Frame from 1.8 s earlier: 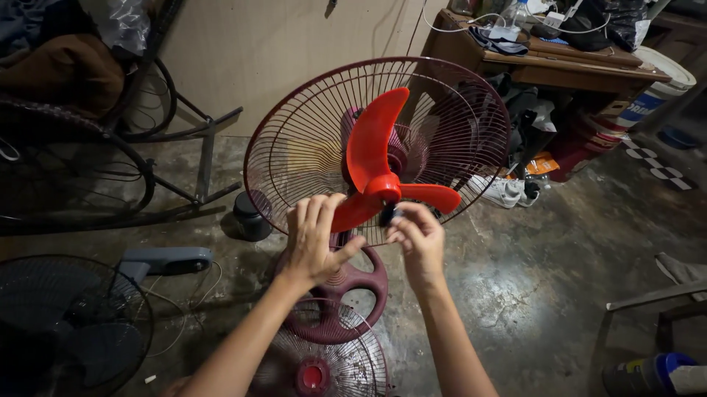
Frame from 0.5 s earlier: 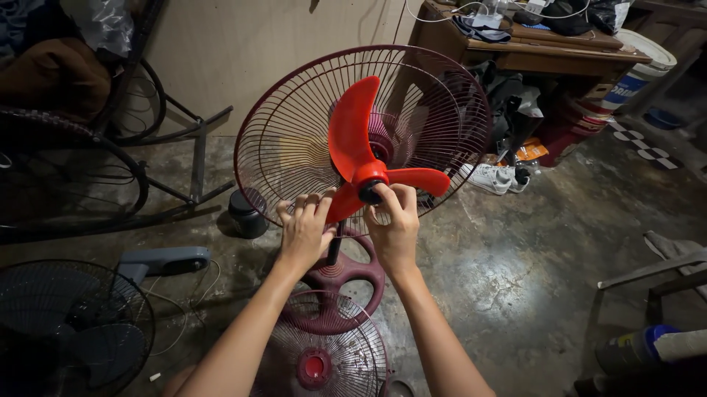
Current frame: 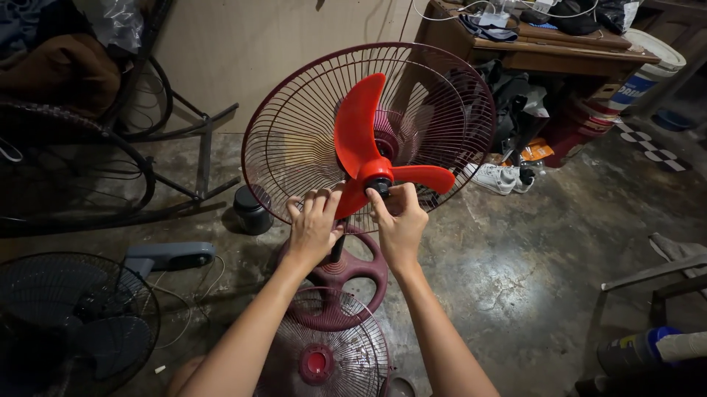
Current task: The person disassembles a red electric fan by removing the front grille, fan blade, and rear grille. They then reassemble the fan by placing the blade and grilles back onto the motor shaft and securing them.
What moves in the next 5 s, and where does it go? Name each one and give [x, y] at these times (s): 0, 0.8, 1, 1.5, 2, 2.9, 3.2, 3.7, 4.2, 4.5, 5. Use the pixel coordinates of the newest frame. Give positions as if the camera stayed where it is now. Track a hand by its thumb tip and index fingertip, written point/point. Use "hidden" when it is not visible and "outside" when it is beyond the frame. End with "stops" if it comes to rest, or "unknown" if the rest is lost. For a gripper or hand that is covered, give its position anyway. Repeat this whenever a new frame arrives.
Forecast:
left hand: [342, 227]/[340, 186] [363, 216]/[354, 179] [374, 215]/[371, 181] [371, 202]/[378, 175] [372, 207]/[355, 176] [370, 201]/[372, 178] [374, 209]/[364, 170] [373, 212]/[369, 173] [368, 204]/[375, 174] [366, 198]/[374, 172] [368, 201]/[369, 173]
right hand: [371, 191]/[385, 195] [374, 189]/[381, 207] [378, 186]/[381, 209] [372, 196]/[397, 186] [372, 197]/[390, 182] [371, 196]/[393, 195] [374, 196]/[390, 188] [377, 189]/[389, 197] [388, 180]/[381, 204] [368, 195]/[388, 187] [371, 190]/[389, 189]

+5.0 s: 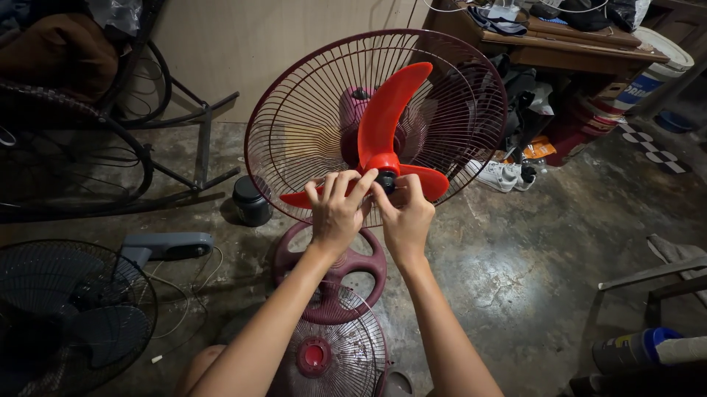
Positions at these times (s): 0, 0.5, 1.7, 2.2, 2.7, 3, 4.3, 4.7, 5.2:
left hand: [371, 196]/[373, 167] [368, 192]/[376, 168] [351, 218]/[342, 165] [343, 209]/[342, 169] [343, 210]/[341, 168] [344, 209]/[342, 168] [339, 201]/[342, 167] [340, 208]/[341, 170] [337, 201]/[340, 166]
right hand: [375, 184]/[393, 184] [382, 179]/[388, 196] [372, 190]/[395, 183] [371, 194]/[376, 179] [363, 195]/[375, 184] [375, 195]/[393, 176] [378, 192]/[399, 179] [375, 190]/[398, 173] [376, 186]/[394, 175]

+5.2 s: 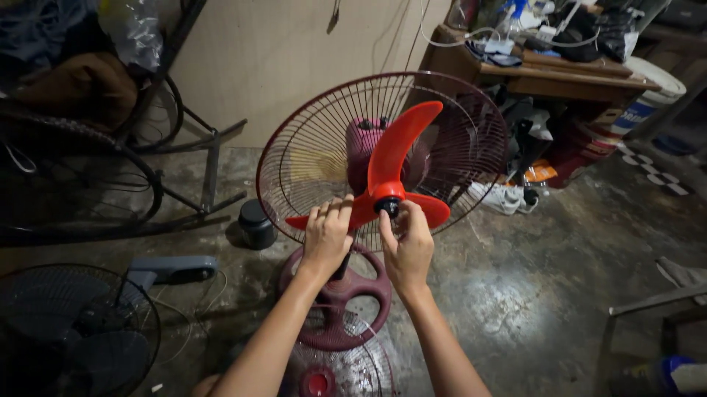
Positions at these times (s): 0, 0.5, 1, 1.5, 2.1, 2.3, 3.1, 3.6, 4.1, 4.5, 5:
left hand: [345, 227]/[348, 193] [346, 231]/[348, 196] [345, 233]/[347, 196] [346, 234]/[347, 196] [325, 195]/[305, 174] [314, 200]/[306, 193] [322, 219]/[323, 213] stops

